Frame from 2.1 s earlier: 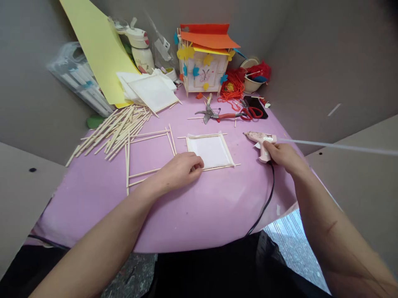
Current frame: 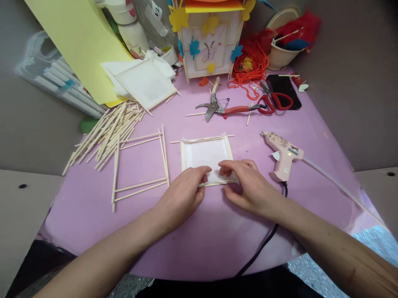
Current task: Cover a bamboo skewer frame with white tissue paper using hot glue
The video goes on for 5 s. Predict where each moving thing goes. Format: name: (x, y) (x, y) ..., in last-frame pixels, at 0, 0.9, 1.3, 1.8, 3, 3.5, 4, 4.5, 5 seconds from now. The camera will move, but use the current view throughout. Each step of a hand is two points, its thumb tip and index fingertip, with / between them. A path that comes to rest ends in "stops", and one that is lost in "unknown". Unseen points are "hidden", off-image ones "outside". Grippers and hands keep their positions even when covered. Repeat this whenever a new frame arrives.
left hand: (199, 186)/(211, 172) (203, 188)/(216, 172) (201, 185)/(211, 170) (191, 189)/(199, 173) (190, 187)/(199, 169) (201, 194)/(215, 176) (203, 194)/(215, 176) (194, 194)/(200, 179) (194, 194)/(195, 186)
right hand: (230, 184)/(217, 168) (233, 186)/(216, 173) (228, 182)/(218, 177) (228, 182)/(220, 176) (233, 183)/(224, 171) (228, 189)/(221, 186) (228, 190)/(218, 188) (240, 186)/(233, 184) (239, 187)/(231, 184)

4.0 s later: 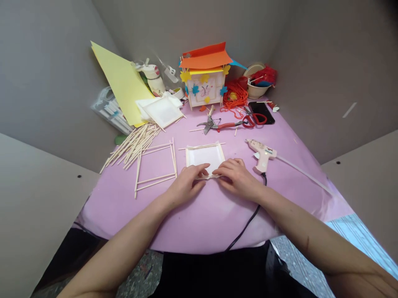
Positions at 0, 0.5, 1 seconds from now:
left hand: (202, 181)/(210, 166) (196, 180)/(200, 170) (196, 181)/(196, 176)
right hand: (221, 178)/(214, 177) (230, 175)/(224, 174) (229, 176)/(223, 174)

